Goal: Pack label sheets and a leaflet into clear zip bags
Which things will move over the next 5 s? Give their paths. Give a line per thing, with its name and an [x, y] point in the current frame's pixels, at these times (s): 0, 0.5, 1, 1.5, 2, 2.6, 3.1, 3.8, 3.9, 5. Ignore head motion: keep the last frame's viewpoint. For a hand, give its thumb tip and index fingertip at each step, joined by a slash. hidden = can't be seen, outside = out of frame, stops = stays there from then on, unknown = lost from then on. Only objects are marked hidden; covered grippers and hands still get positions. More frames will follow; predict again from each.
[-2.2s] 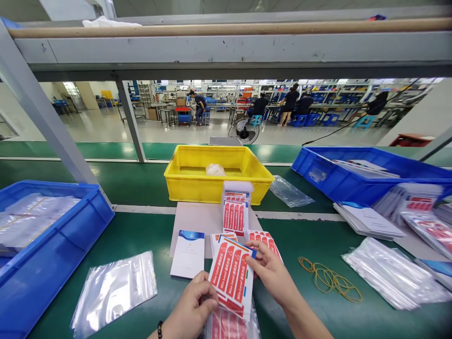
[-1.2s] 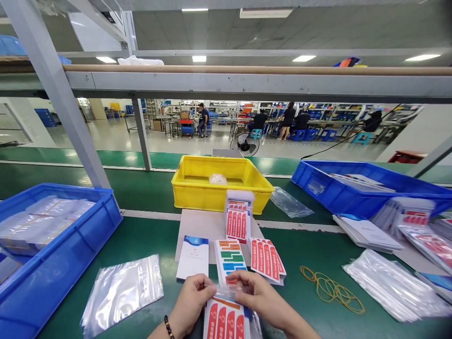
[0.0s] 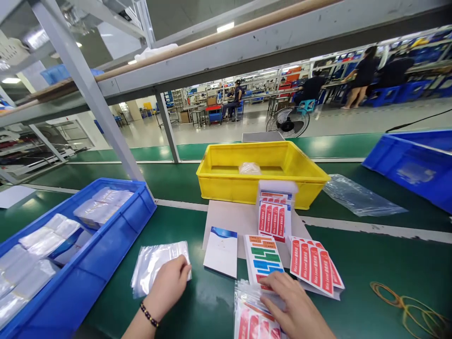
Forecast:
clear zip bag: [257, 316] [281, 323] stops
clear zip bag: [157, 266] [166, 265] [219, 314] [230, 287] [231, 284] [229, 292] [231, 307] [224, 325] [223, 326] [227, 305]
white and blue leaflet: [221, 250] [221, 250] [221, 250] [221, 250] [221, 250] [221, 250] [221, 250] [221, 250] [221, 250] [226, 264]
left hand: [189, 264]/[189, 275] [177, 265]/[173, 277] [233, 273]/[231, 294] [238, 275]/[233, 291] [242, 284]/[237, 296] [231, 280]/[224, 290] [231, 297]/[228, 300] [221, 305]/[214, 316] [225, 312]/[218, 321] [215, 253]/[235, 272]
right hand: [262, 295]/[259, 289] [266, 286]/[261, 289] [243, 298]/[227, 277] [241, 297]/[235, 291] [242, 297]/[245, 303] [245, 282]/[243, 280] [250, 302]/[256, 313] [232, 325]/[229, 323] [237, 324]/[234, 328] [244, 285]/[238, 282]

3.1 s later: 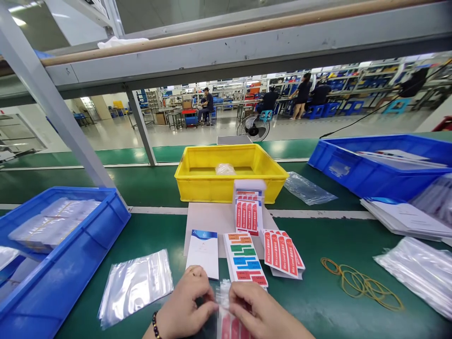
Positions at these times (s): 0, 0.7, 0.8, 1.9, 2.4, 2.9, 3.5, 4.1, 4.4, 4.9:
clear zip bag: [215, 315] outside outside [210, 316] hidden hidden hidden hidden hidden hidden
white and blue leaflet: [203, 252] [203, 252] [203, 252] [208, 268] [218, 291] [216, 292] [202, 270] hidden hidden hidden
multicolour label sheet: [245, 258] [245, 258] [245, 258] [245, 258] [245, 260] [246, 249] [222, 299] [220, 299] [219, 299] [213, 287]
red label sheet: [281, 252] [281, 252] [281, 252] [281, 252] [281, 252] [281, 252] [281, 252] [278, 249] [279, 247] [218, 283]
left hand: [215, 304]/[212, 308] [205, 318]/[198, 332] [210, 325]/[203, 336] [196, 259]/[217, 276] [211, 284]/[221, 279] [212, 279]/[219, 285] [220, 279]/[222, 277] [218, 278]/[222, 278] [216, 276]/[220, 277] [207, 264]/[222, 271]
right hand: [233, 304]/[239, 315] [216, 333]/[213, 331] [221, 331]/[218, 336] [227, 288]/[221, 287] [249, 241]/[247, 239] [255, 223]/[256, 232] [247, 252]/[242, 259] [287, 264]/[282, 267] [289, 263]/[285, 270] [239, 303]/[225, 293]

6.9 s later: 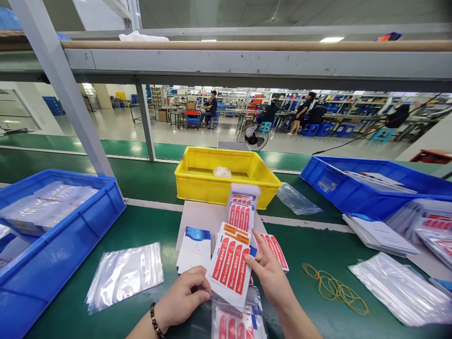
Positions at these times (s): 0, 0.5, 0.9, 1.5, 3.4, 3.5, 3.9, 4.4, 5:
stack of filled zip bags: [239, 326] [239, 326] [239, 326] [239, 326] outside outside [259, 338] [255, 327] [245, 207]
white and blue leaflet: [252, 252] [242, 262] hidden hidden hidden hidden hidden hidden hidden
multicolour label sheet: [237, 234] [225, 246] [211, 304] [217, 301] hidden hidden hidden hidden hidden
red label sheet: [230, 266] [224, 281] [205, 328] [215, 326] hidden hidden hidden hidden hidden
left hand: [213, 294]/[211, 302] [214, 287]/[209, 293] [209, 276]/[207, 284] [214, 281]/[206, 287] outside outside/[229, 309] outside/[209, 279] [230, 323]/[235, 296] [240, 212]/[242, 204]
right hand: [245, 253]/[251, 231] [234, 264]/[235, 239] [221, 289]/[227, 306] [223, 290]/[224, 291] outside outside/[263, 319] outside/[282, 298] [256, 331]/[246, 310] [249, 221]/[249, 207]

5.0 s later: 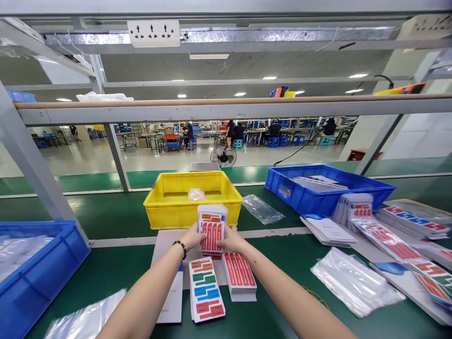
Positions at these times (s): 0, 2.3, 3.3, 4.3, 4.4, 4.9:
clear zip bag: [85, 318] [85, 318] [93, 329] outside outside outside
left hand: [208, 235]/[209, 226] [205, 225]/[191, 212] outside [188, 312]/[184, 331] [189, 316]/[184, 335] [190, 320]/outside
right hand: [219, 243]/[218, 228] [221, 232]/[225, 217] [215, 318]/[201, 296] [186, 336]/[184, 333] [189, 330]/outside [189, 329]/outside

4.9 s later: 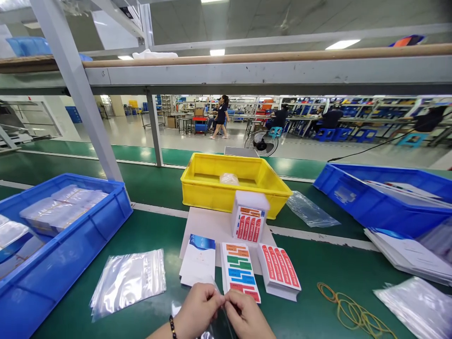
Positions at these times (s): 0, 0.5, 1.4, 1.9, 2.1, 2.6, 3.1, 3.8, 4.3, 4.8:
clear zip bag: [215, 322] [218, 327] [224, 330] hidden hidden hidden hidden [262, 326] stops
white and blue leaflet: [198, 259] [198, 259] [198, 259] [197, 261] [198, 258] [224, 306] [235, 325] [227, 315] hidden hidden
multicolour label sheet: [240, 270] [240, 270] [240, 270] [240, 270] [240, 270] [240, 270] [239, 272] [297, 252] [226, 305] [225, 306]
red label sheet: [280, 266] [280, 266] [280, 266] [280, 266] [280, 266] [280, 266] [280, 266] [280, 266] [275, 258] [274, 258]
left hand: [227, 295]/[218, 310] [222, 300]/[215, 310] [219, 313]/[218, 318] outside outside [217, 293]/[226, 292] [224, 326]/outside [227, 302]/[233, 308] [222, 281]/[228, 289] [223, 282]/[227, 288]
right hand: [224, 302]/[223, 317] [227, 298]/[226, 314] [239, 324]/[245, 334] [209, 295]/[199, 276] [211, 280]/[203, 280] [255, 293]/[243, 287] [246, 299]/[238, 283] [318, 272]/[311, 264] [270, 268]/[268, 275] [277, 269]/[279, 277]

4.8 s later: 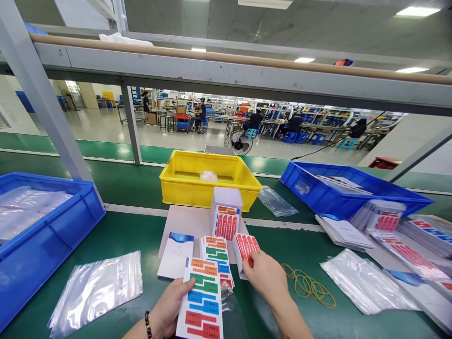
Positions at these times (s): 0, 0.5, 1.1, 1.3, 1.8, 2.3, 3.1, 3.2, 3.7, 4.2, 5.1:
clear zip bag: [230, 309] [230, 309] [230, 309] [222, 315] [207, 326] [197, 334] [202, 320] [202, 320] [203, 324] [194, 333] [194, 333]
white and blue leaflet: hidden hidden hidden [222, 267] [241, 256] [230, 263] [223, 313] [223, 313] hidden hidden hidden
multicolour label sheet: [202, 299] [201, 297] [197, 261] [200, 262] [230, 241] [216, 251] [204, 309] [203, 310] [207, 316] [202, 319] hidden
red label sheet: [247, 248] [247, 246] [198, 290] [202, 298] [215, 262] [210, 286] [203, 333] [203, 333] [203, 336] [202, 338] hidden
clear zip bag: hidden hidden hidden hidden [99, 290] [99, 290] [99, 290] [99, 290] [99, 290] [99, 290] [177, 295]
left hand: [200, 276]/[204, 281] [195, 269]/[204, 277] [197, 273]/[206, 278] [201, 280]/[207, 283] [200, 312]/[204, 318] [205, 300]/[203, 304] [201, 295]/[196, 298] [202, 296]/[196, 298] [205, 304]/[205, 298] [161, 273]/[168, 277] [191, 320]/[186, 334]
right hand: [248, 257]/[250, 264] [248, 256]/[240, 251] [190, 325]/[191, 312] [220, 274]/[217, 260] [234, 253]/[237, 250] [222, 263]/[221, 255] [211, 294]/[213, 300] [210, 293]/[215, 301] [212, 297]/[210, 302] [216, 271]/[218, 282] [195, 297]/[192, 273]

